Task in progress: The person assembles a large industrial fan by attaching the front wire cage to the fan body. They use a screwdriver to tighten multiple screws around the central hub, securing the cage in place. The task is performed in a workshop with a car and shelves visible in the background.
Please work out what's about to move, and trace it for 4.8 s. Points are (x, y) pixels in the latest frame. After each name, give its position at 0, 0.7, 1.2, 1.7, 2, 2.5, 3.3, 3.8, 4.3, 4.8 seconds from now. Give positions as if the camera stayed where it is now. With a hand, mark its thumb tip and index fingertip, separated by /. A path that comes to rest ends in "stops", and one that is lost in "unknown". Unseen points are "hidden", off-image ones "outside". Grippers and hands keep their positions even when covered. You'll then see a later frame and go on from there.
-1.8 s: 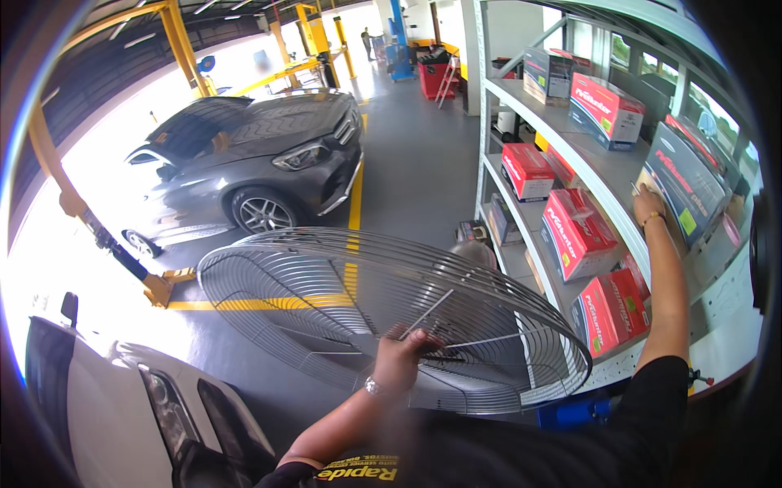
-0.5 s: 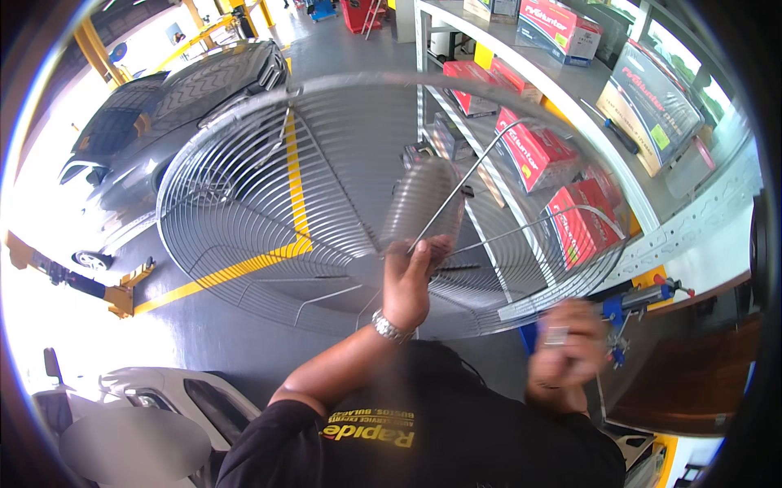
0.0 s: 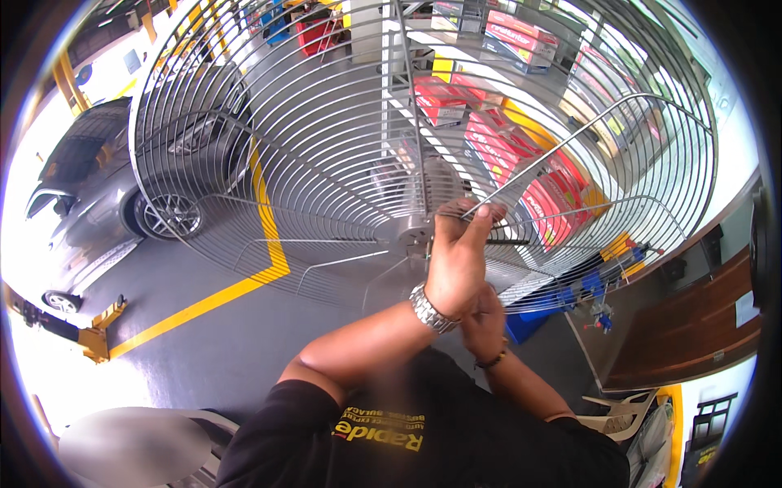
round wire fan cage: (418, 183) (409, 213) (434, 231) (464, 226) (442, 246) (430, 255) (431, 219) (443, 228) (443, 230) (442, 223)
left hand: (481, 210)/(477, 205) (454, 232)/(465, 225) (453, 257)/(439, 248) (290, 130)/(183, 61) (358, 86)/(310, 57) (398, 148)/(364, 146) (460, 117)/(413, 98) (438, 99)/(397, 91) (444, 115)/(408, 101) (465, 124)/(422, 108)
right hand: (458, 294)/(461, 281) (434, 244)/(435, 232) (450, 257)/(450, 247) (461, 264)/(454, 255) (459, 267)/(447, 261) (424, 268)/(418, 270) (434, 229)/(428, 232) (424, 227)/(417, 229) (426, 230)/(417, 233) (431, 234)/(422, 234)

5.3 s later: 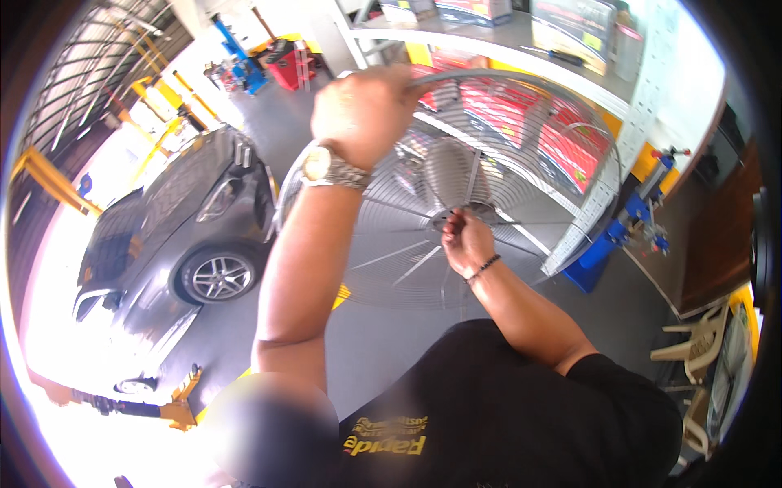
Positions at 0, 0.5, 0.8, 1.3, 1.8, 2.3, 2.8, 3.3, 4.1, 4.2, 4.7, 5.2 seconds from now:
round wire fan cage: (450, 198) (448, 195) (454, 197) (460, 196) (465, 198) (463, 194) (467, 195) (471, 197) (475, 196) (465, 202) (469, 209) (457, 223)
left hand: (436, 92)/(393, 95) (430, 91)/(393, 96) (430, 90)/(386, 98) (426, 112)/(394, 118) (427, 108)/(394, 113) (423, 97)/(384, 108) (402, 101)/(369, 115) (401, 111)/(370, 120) (381, 127)/(361, 122) (372, 136)/(353, 123) (454, 227)/(448, 230) (447, 230)/(447, 236)
right hand: (462, 210)/(457, 213) (460, 209)/(456, 213) (461, 214)/(455, 216) (464, 213)/(458, 219) (466, 212)/(458, 217) (463, 212)/(457, 214) (462, 210)/(456, 214) (462, 216)/(454, 218) (455, 214)/(453, 216) (456, 215)/(454, 218) (704, 169)/(681, 161) (558, 54)/(554, 52)

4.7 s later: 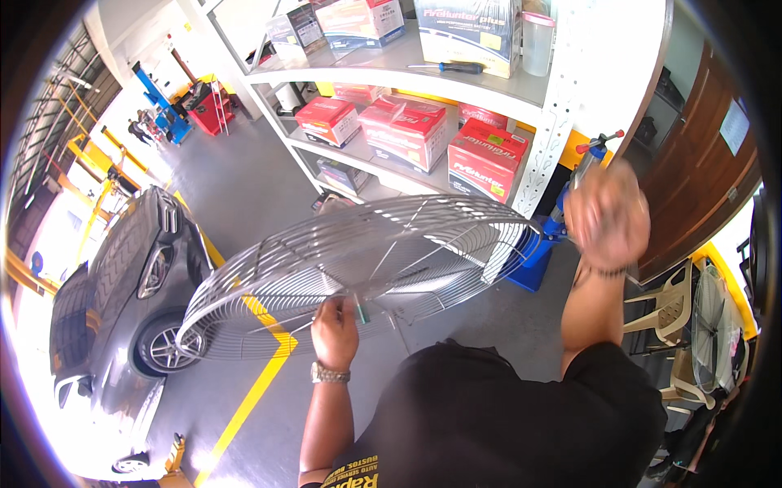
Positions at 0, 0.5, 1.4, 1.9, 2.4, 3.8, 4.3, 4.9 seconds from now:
black and blue screwdriver: (452, 67) (439, 68) (450, 63) (473, 57) (438, 332) (409, 371) (388, 340) (391, 344)
left hand: (348, 301)/(344, 303) (346, 301)/(348, 305) (356, 297)/(350, 304) (359, 290)/(356, 294) (407, 338)/(411, 325) (369, 320)/(380, 324) (361, 290)/(371, 293) (375, 294)/(383, 294)
right hand: (644, 208)/(608, 203) (453, 63)/(450, 61) (455, 63)/(457, 64) (475, 55)/(477, 55) (428, 342)/(430, 333) (405, 373)/(403, 372) (389, 343)/(385, 344) (395, 344)/(393, 345)

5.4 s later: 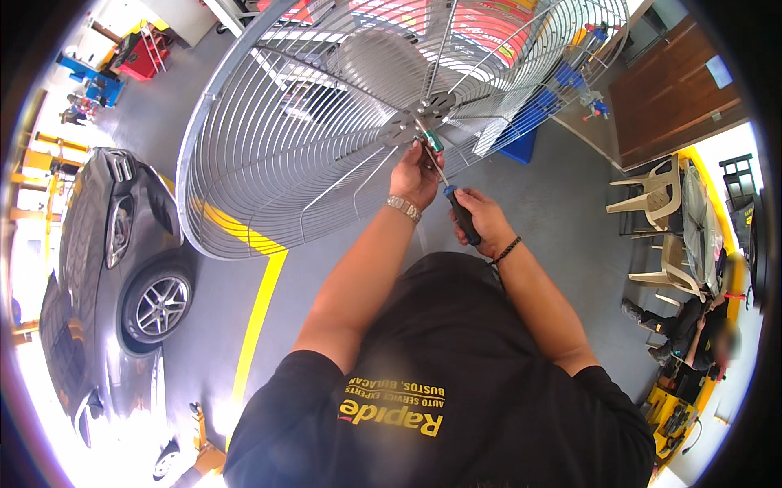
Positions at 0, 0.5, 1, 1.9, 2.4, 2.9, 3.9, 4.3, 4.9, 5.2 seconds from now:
left hand: (416, 141)/(424, 143) (415, 140)/(416, 141) (402, 142)/(407, 141) (416, 148)/(411, 144) (416, 148)/(414, 144) (416, 146)/(416, 145) (419, 148)/(420, 146) (418, 147)/(418, 145) (418, 149)/(421, 146) (444, 183)/(449, 175)
right hand: (460, 190)/(453, 200) (453, 219)/(459, 210) (463, 206)/(452, 207) (463, 223)/(471, 213) (465, 221)/(466, 219) (457, 229)/(465, 218) (463, 223)/(457, 224) (463, 222)/(462, 221) (471, 221)/(467, 222) (483, 218)/(457, 228)

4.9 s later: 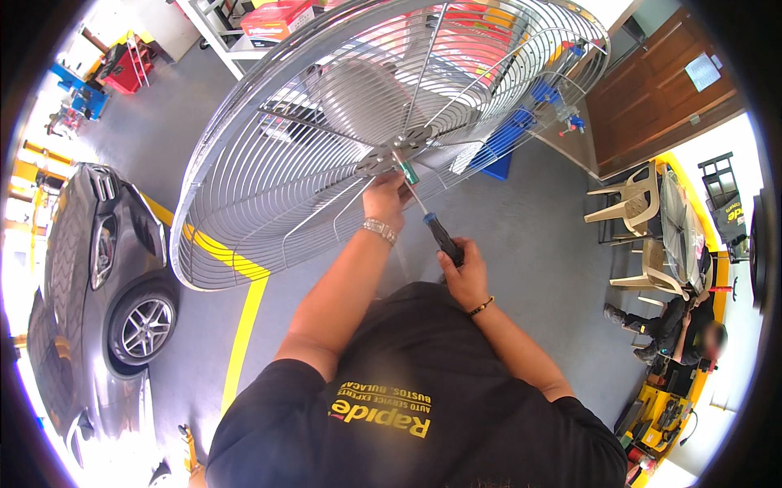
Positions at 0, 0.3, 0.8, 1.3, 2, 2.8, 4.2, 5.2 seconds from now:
left hand: (398, 175)/(400, 173) (423, 209)/(429, 201) (438, 219)/(435, 218) (442, 220)/(440, 213) (444, 212)/(440, 212) (432, 218)/(428, 211) (429, 217)/(429, 211) (423, 216)/(424, 212)
right hand: (450, 246)/(447, 246) (462, 241)/(437, 252) (451, 254)/(440, 253) (463, 244)/(450, 247) (449, 250)/(447, 251) (438, 246)/(437, 245) (439, 237)/(424, 247) (421, 239)/(420, 243)

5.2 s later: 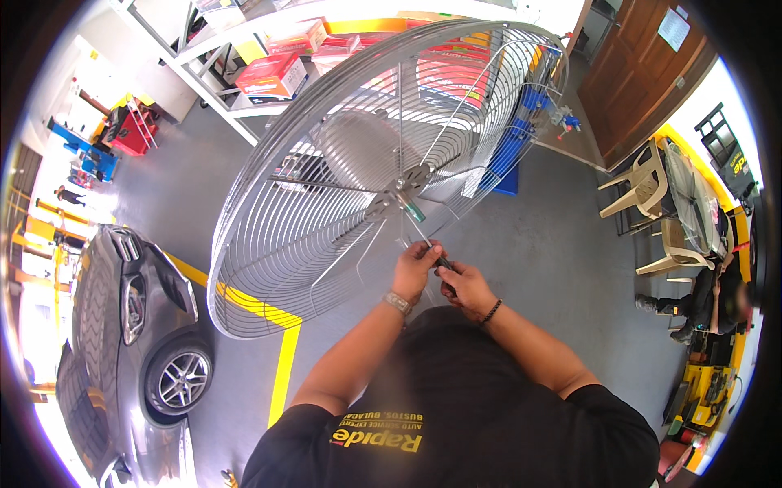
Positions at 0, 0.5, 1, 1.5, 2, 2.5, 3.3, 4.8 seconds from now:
black and blue screwdriver: (435, 253) (435, 252) (437, 256) (450, 271) (456, 244) (453, 243) (454, 236) (447, 258)
left hand: (437, 249)/(438, 245) (448, 245)/(456, 246) (449, 237)/(455, 250) (470, 267)/(474, 265) (443, 235)/(432, 208) (439, 235)/(430, 207) (453, 233)/(454, 220) (444, 230)/(447, 219)
right hand: (439, 271)/(439, 275) (441, 274)/(447, 255) (442, 274)/(442, 253) (462, 294)/(454, 270) (473, 276)/(471, 243) (469, 275)/(466, 242) (488, 272)/(481, 254) (461, 302)/(467, 266)

